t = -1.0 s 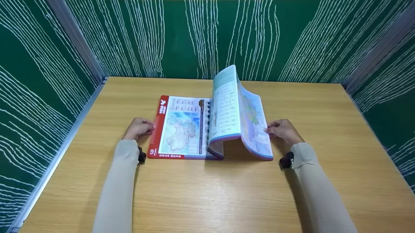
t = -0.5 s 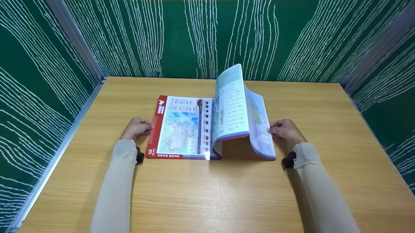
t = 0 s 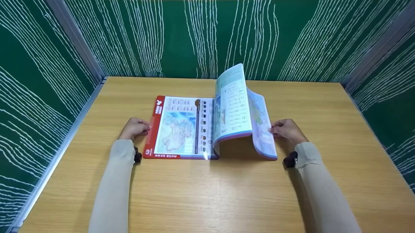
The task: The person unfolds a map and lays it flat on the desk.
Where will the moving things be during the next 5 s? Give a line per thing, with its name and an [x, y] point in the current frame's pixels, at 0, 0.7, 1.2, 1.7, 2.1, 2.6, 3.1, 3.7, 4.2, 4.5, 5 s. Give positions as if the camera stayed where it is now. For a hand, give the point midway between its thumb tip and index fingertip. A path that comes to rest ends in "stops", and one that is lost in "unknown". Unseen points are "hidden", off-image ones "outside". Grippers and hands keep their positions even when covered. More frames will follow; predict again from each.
left hand: [159, 125] [158, 125] [157, 126] [156, 126] [156, 126] [152, 126] [150, 126] [146, 127] [145, 126] [144, 126] [141, 126]
right hand: [278, 128] [280, 128] [281, 128] [283, 129] [285, 129] [286, 129] [290, 130] [292, 130] [298, 130] [302, 130] [304, 131]

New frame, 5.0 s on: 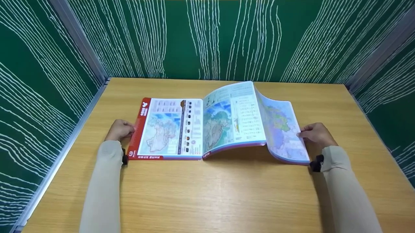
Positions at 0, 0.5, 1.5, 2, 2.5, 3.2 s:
laminated three-panel folding map: [229, 123] [230, 124] [228, 128] [226, 129] stops
right hand: [306, 133] [315, 135] [322, 136] stops

